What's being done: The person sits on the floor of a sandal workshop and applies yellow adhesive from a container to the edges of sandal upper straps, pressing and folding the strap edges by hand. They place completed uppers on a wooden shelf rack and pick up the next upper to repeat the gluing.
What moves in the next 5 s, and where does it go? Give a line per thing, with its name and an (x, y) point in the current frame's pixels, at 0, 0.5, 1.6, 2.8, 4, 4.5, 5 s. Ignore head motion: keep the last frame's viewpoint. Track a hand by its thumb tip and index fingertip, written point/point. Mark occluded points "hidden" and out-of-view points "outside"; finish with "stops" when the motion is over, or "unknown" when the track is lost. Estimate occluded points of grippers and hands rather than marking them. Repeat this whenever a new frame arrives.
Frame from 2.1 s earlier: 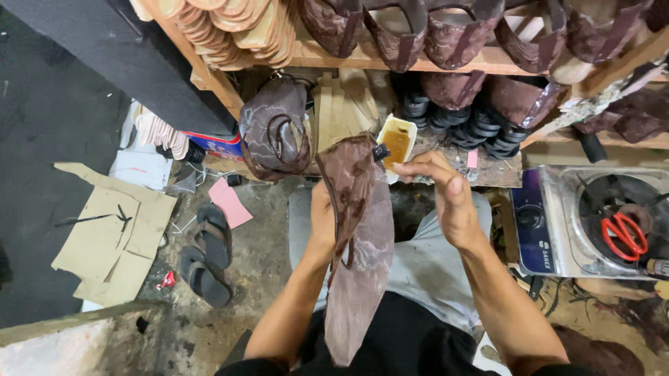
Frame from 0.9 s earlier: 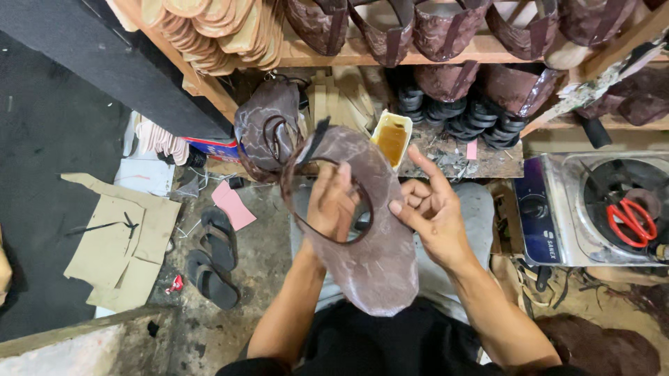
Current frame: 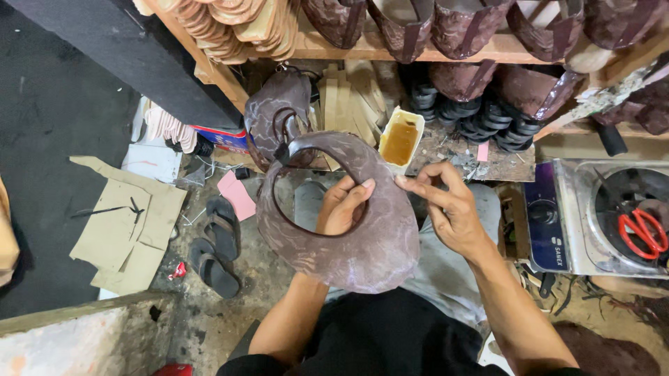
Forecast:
brown patterned sandal upper: (345, 219) (344, 219) (326, 216) (327, 208) (396, 205) (408, 202) (399, 194)
left hand: (371, 187)/(381, 178) (371, 185)/(381, 176) (335, 173)/(343, 170) (357, 199)/(366, 188) (425, 201)/(436, 199) (435, 191)/(452, 186) (428, 179)/(443, 169)
right hand: (432, 199)/(400, 177) (430, 194)/(401, 171) (417, 197)/(408, 162) (407, 153)/(414, 157) (577, 170)/(473, 166) (602, 196)/(496, 180) (591, 221)/(515, 180)

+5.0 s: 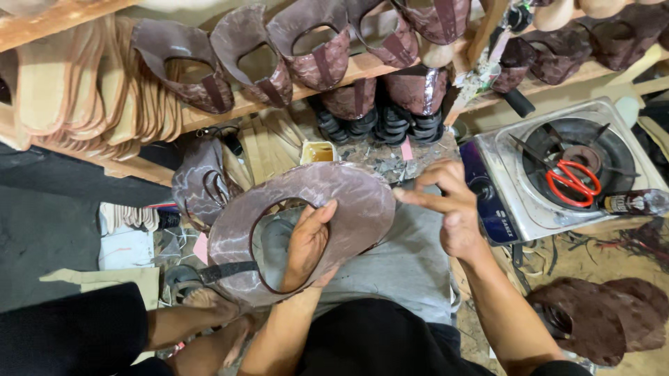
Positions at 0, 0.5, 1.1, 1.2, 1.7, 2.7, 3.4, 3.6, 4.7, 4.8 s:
brown patterned sandal upper: (308, 230) (309, 232) (292, 236) (299, 243) (263, 249) (286, 241) (290, 237) (318, 229) (299, 226) (295, 227)
left hand: (331, 207)/(343, 193) (328, 203)/(340, 186) (307, 199)/(316, 186) (315, 203)/(324, 191) (281, 219)/(282, 206) (313, 210)/(316, 194) (304, 203)/(307, 188) (337, 204)/(342, 212) (317, 200)/(320, 219) (324, 208)/(328, 211)
right hand: (452, 215)/(398, 187) (432, 223)/(395, 179) (394, 208)/(380, 162) (364, 203)/(373, 140) (314, 194)/(324, 173) (419, 186)/(356, 194) (402, 221)/(356, 209) (362, 222)/(375, 163) (350, 246)/(349, 189) (347, 234)/(356, 173)

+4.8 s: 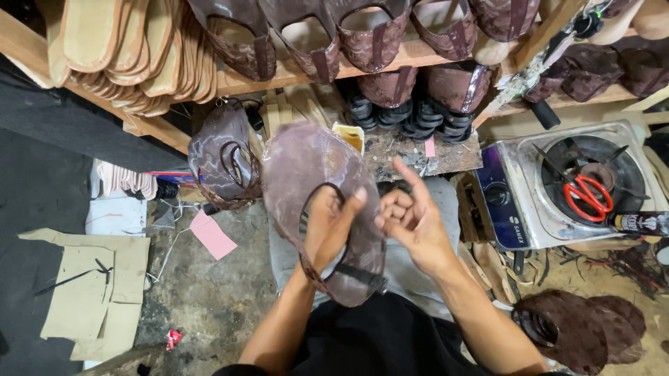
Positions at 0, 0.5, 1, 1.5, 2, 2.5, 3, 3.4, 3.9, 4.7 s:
brown patterned sandal upper: (324, 209) (287, 206) (266, 207) (269, 231) (290, 214) (291, 223) (289, 213) (287, 200) (326, 181) (289, 138)
left hand: (358, 193)/(358, 197) (346, 203)/(349, 194) (314, 219)/(300, 192) (301, 226)/(277, 208) (323, 196)/(317, 203) (323, 194)/(320, 202) (328, 196)/(329, 186) (329, 197)/(326, 174) (323, 199)/(320, 180) (291, 161)/(306, 150)
right hand: (378, 222)/(395, 162) (383, 211)/(358, 188) (359, 181)/(350, 155) (331, 169)/(344, 157) (381, 193)/(358, 180) (402, 237)/(355, 211) (399, 249)/(355, 216) (386, 190)/(377, 151) (354, 227)/(416, 173) (410, 223)/(470, 190)

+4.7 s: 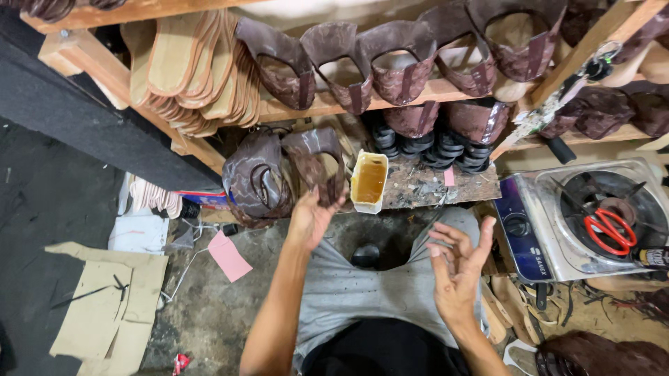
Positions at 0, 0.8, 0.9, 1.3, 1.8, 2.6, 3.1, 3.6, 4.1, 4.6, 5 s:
brown patterned sandal upper: (317, 164) (344, 126) (337, 124) (335, 123) (341, 121) stops
left hand: (317, 186)/(332, 176) (333, 123)/(343, 118) (329, 123)/(340, 115) (322, 125)/(327, 117) (334, 123)/(340, 115) (315, 250)/(318, 241) (372, 256)/(375, 244) (400, 280)/(399, 280) (406, 274)/(405, 279) (420, 254)/(418, 254) (403, 269)/(402, 262)
right hand: (434, 248)/(493, 217) (472, 257)/(523, 232) (471, 256)/(520, 231) (469, 263)/(515, 235) (467, 268)/(509, 239) (436, 264)/(473, 233) (473, 274)/(526, 257) (486, 359)/(541, 372) outside unknown

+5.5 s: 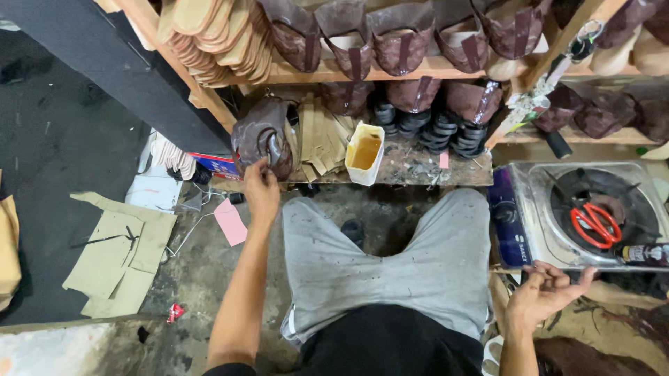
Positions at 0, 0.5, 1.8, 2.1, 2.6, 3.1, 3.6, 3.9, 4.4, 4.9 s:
stack of brown sandal uppers: (263, 136) (262, 140) (398, 194) (524, 227) (477, 261) (463, 257) (468, 264) (470, 267) (479, 245) (573, 200)
brown patterned sandal upper: hidden hidden hidden (443, 232) hidden hidden hidden hidden (625, 290) (597, 293)
left hand: (270, 168)/(265, 152) (303, 136)/(275, 120) (348, 227)/(341, 211) (414, 233)/(419, 234) (441, 255)/(445, 254) (432, 261)/(428, 248) (435, 257)/(430, 241) (433, 275)/(422, 241) (429, 244)/(435, 225) (507, 211)/(502, 202)
right hand: (540, 268)/(595, 271) (465, 231)/(503, 212) (381, 248)/(380, 207) (522, 264)/(572, 218) (453, 283)/(499, 258) (448, 281)/(473, 251) (453, 281)/(465, 254) (439, 289)/(471, 256) (600, 331)/outside (591, 314)/outside

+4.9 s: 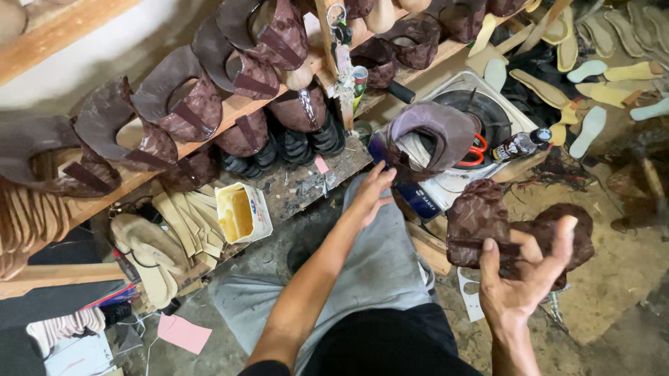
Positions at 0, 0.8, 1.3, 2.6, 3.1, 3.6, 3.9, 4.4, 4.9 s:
stack of brown sandal uppers: (429, 141) (404, 152) stops
brown patterned sandal upper: (481, 225) (204, 303) (175, 343) (208, 309) (237, 319) (245, 316) (252, 326) (251, 346) (257, 310)
left hand: (392, 174)/(386, 164) (271, 283)/(263, 270) (239, 310)/(223, 295) (251, 293)/(223, 263) (234, 288)/(202, 268) (228, 281)/(208, 261) (218, 284)/(195, 265) (214, 304)/(196, 289) (212, 295)/(213, 281)
right hand: (488, 244)/(570, 228) (302, 268)/(292, 221) (237, 251)/(249, 216) (279, 279)/(253, 265) (268, 294)/(249, 270) (259, 289)/(239, 262) (255, 288)/(234, 266) (244, 241)/(243, 211) (233, 247)/(243, 241)

